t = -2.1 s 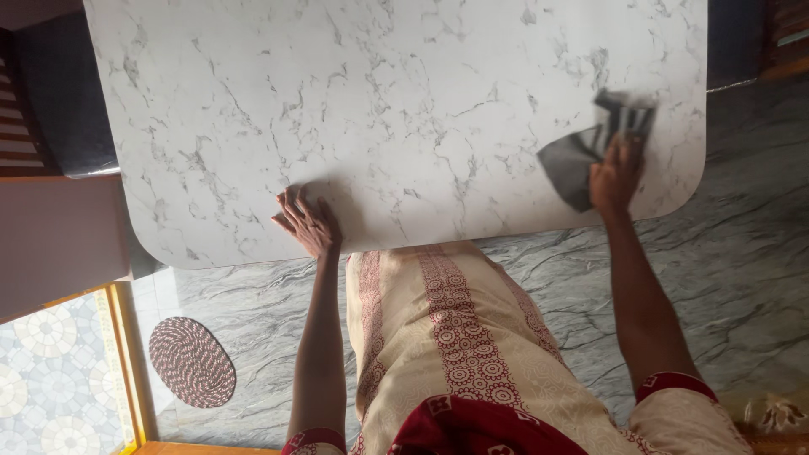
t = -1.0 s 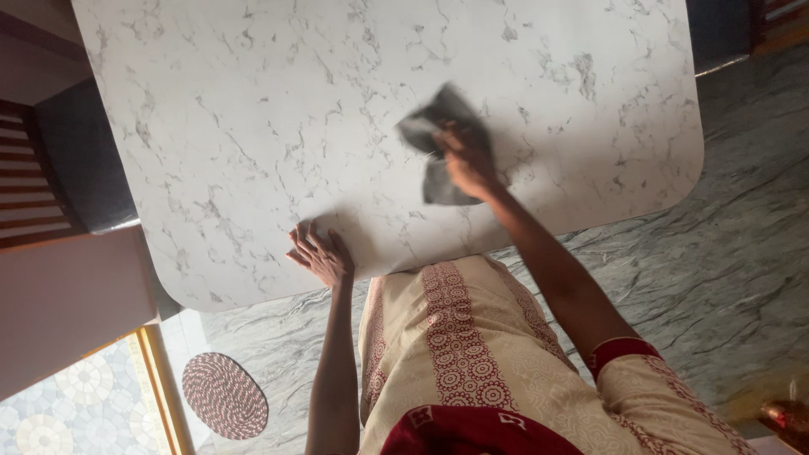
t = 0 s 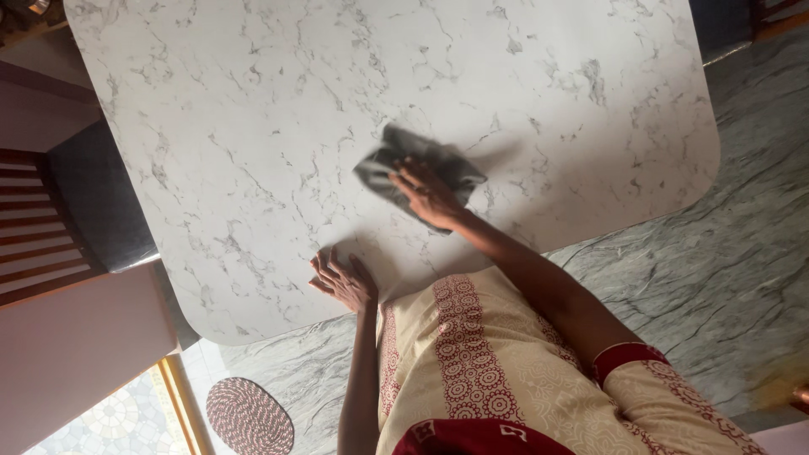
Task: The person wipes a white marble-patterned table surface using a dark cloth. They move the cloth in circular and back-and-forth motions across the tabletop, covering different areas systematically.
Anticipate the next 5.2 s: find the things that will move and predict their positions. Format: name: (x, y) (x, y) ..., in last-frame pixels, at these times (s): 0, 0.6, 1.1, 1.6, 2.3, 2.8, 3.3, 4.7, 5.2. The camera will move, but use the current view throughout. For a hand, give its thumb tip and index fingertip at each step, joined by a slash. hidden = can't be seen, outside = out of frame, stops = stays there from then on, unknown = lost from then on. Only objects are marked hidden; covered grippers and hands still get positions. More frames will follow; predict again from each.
dark grey cloth: (417, 174) (570, 136) (674, 87) (500, 93) outside outside outside outside outside
left hand: (351, 256)/(330, 248) (345, 252)/(326, 248) (453, 190)/(414, 170) (450, 160)/(419, 153) (438, 55)/(395, 69) (444, 43)/(401, 59) (445, 34)/(401, 47) (438, 42)/(394, 57) (449, 39)/(406, 53)
right hand: (418, 188)/(396, 172) (574, 156)/(579, 133) (656, 95)/(692, 74) (502, 115)/(501, 76) outside (408, 10)/outside outside outside outside

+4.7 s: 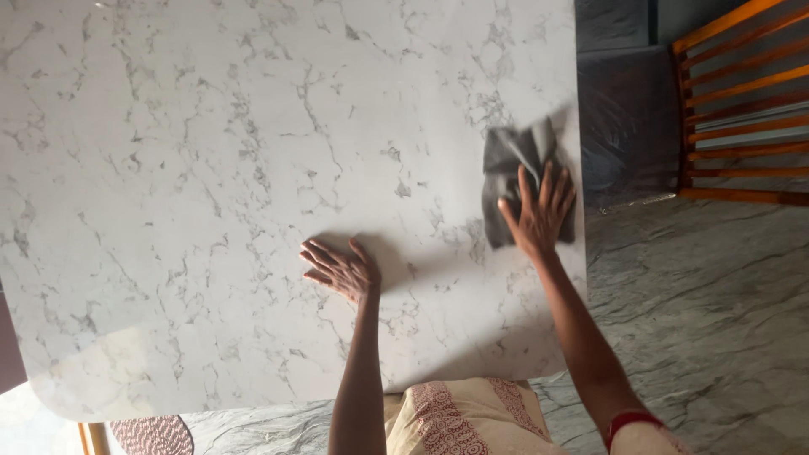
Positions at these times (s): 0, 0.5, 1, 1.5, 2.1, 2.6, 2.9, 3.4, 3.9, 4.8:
dark grey cloth: (527, 181) (389, 96) (327, 191) (529, 207) (555, 288) (345, 327) (425, 307) (560, 377) (400, 418) (511, 333)
left hand: (352, 237)/(307, 242) (362, 239)/(318, 243) (363, 243)/(320, 249) (358, 255)/(314, 259) (361, 340)/(303, 316) (371, 358)/(312, 331) (368, 374)/(304, 341) (358, 374)/(291, 341) (362, 369)/(298, 339) (394, 371)/(359, 344)
right hand: (498, 202)/(524, 166) (369, 110)/(379, 77) (314, 214)/(309, 174) (510, 217)/(538, 191) (531, 287)/(562, 266) (336, 347)/(331, 325) (412, 323)/(416, 309) (537, 370)/(562, 355) (379, 425)/(382, 425) (476, 343)/(506, 317)

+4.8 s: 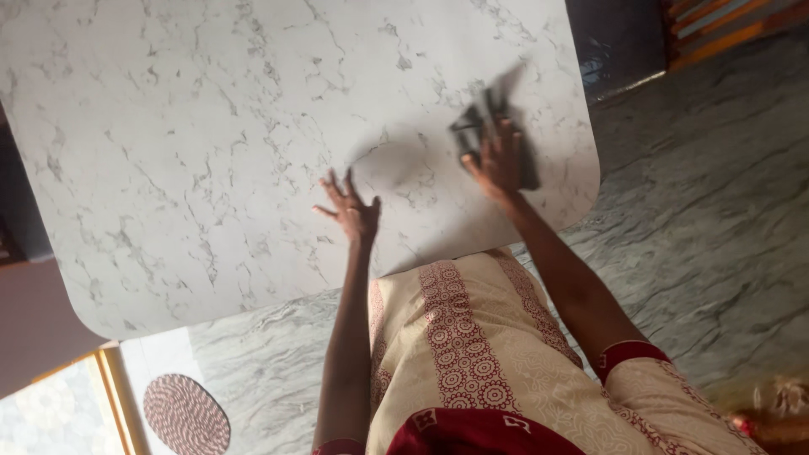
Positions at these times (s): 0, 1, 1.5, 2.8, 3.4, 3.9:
dark grey cloth: (493, 139) (492, 62) (359, 10) outside (337, 111) (262, 188)
left hand: (386, 195)/(348, 166) (514, 82)/(528, 45) (392, 33)/outside (535, 23)/outside (362, 125)/(345, 93) (289, 179)/(254, 174)
right hand: (462, 158)/(486, 122) (538, 83)/(568, 56) (538, 71)/(569, 46) (538, 65)/(567, 40) (558, 79)/(587, 55) (531, 139)/(557, 114)

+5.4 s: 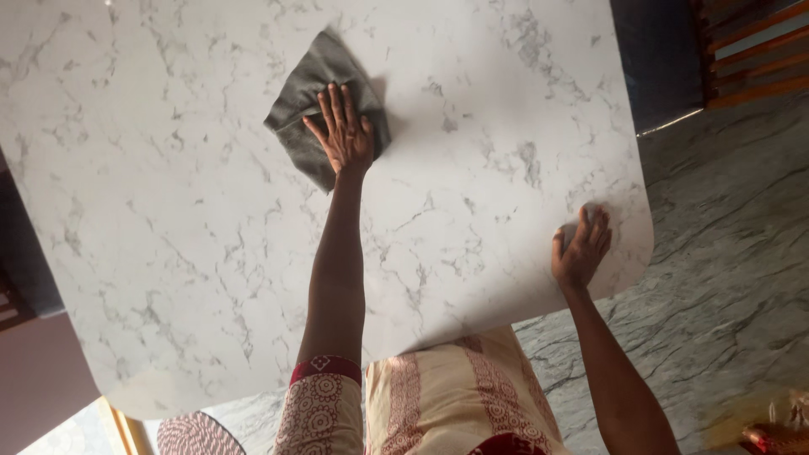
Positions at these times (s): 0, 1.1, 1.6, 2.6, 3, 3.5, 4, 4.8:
dark grey cloth: (326, 110) (310, 53) (305, 140) (449, 240) (351, 292) (438, 275) (403, 289) (573, 229)
left hand: (365, 116)/(344, 84) (347, 61)/(327, 30) (346, 138)/(318, 119) (480, 266)/(472, 233) (389, 300)/(369, 276) (481, 291)/(469, 263) (322, 312)/(305, 301) (330, 298)/(306, 287)
right hand: (560, 231)/(586, 207) (555, 224)/(581, 199) (559, 222)/(584, 198) (555, 227)/(582, 205) (553, 228)/(578, 208) (544, 235)/(566, 212) (397, 317)/(387, 288) (553, 244)/(568, 219)

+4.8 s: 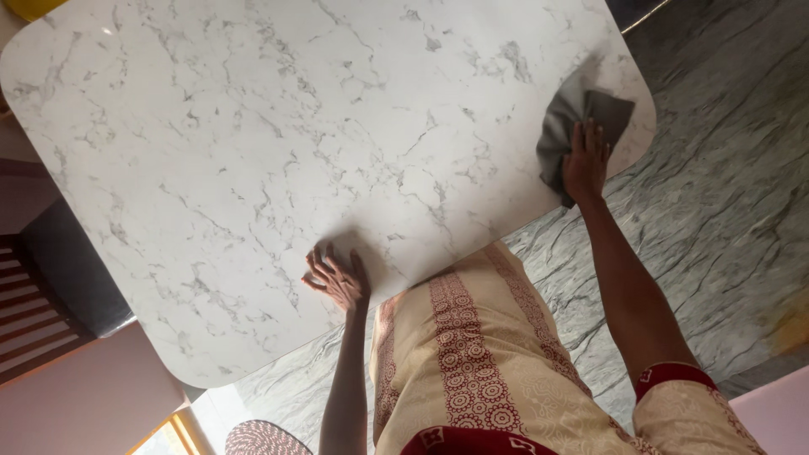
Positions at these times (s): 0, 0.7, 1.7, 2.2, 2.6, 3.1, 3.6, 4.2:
dark grey cloth: (582, 131) (492, 101) outside outside outside outside (414, 83) (501, 96)
left hand: (353, 251)/(328, 245) (395, 146)/(377, 140) (415, 89)/(387, 77) (423, 80)/(395, 66) (425, 78)/(398, 67) (423, 89)/(395, 82) (411, 114)/(380, 115) (412, 169)/(398, 166)
right hand: (564, 153)/(575, 123) (495, 123)/(490, 91) outside outside outside outside (428, 105)/(409, 83) (487, 135)/(479, 101)

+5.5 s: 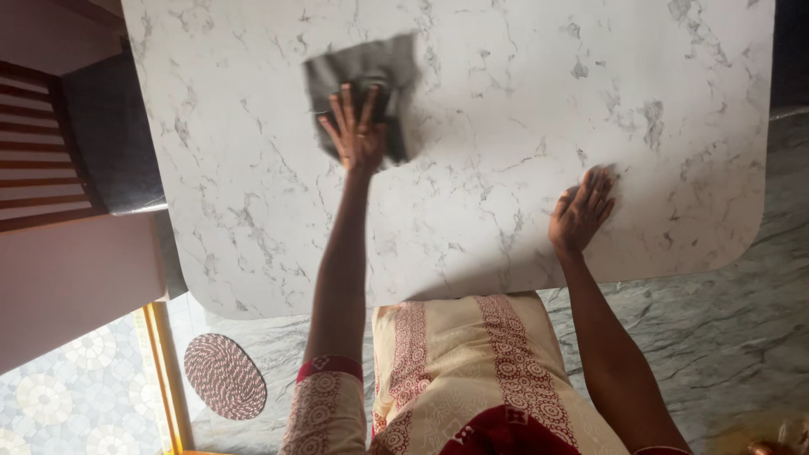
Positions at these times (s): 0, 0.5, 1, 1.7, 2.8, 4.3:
dark grey cloth: (362, 100) (439, 68) (552, 59) (351, 13) (360, 107) (436, 187)
left hand: (384, 124)/(378, 89) (471, 96)/(461, 53) (550, 98)/(572, 60) (373, 43)/outside (394, 127)/(362, 95) (463, 206)/(437, 181)
right hand: (565, 193)/(591, 171) (554, 187)/(582, 162) (548, 187)/(576, 162) (553, 192)/(580, 165) (563, 179)/(592, 155) (544, 182)/(570, 157)

